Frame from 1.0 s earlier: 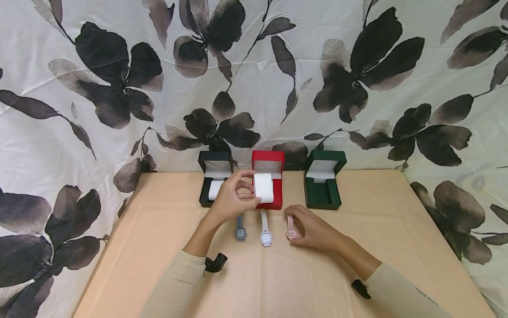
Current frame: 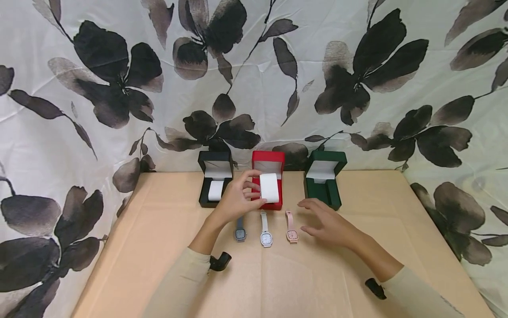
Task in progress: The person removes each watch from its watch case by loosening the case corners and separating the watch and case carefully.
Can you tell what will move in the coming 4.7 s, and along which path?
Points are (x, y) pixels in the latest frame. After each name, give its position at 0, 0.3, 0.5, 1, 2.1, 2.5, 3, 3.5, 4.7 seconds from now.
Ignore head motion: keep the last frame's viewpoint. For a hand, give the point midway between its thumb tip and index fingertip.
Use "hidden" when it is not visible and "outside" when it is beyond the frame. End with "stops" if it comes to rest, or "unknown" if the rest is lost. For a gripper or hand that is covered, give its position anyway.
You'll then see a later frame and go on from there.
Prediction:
white watch cushion: (269, 187) (273, 188) (276, 189) (285, 190) (314, 184) (319, 185) (322, 186) (326, 187) (324, 193)
left hand: (270, 188) (274, 189) (277, 190) (286, 190) (316, 184) (321, 184) (324, 186) (329, 187) (328, 191)
right hand: (306, 218) (314, 212) (322, 207) (340, 196) (341, 187) stops

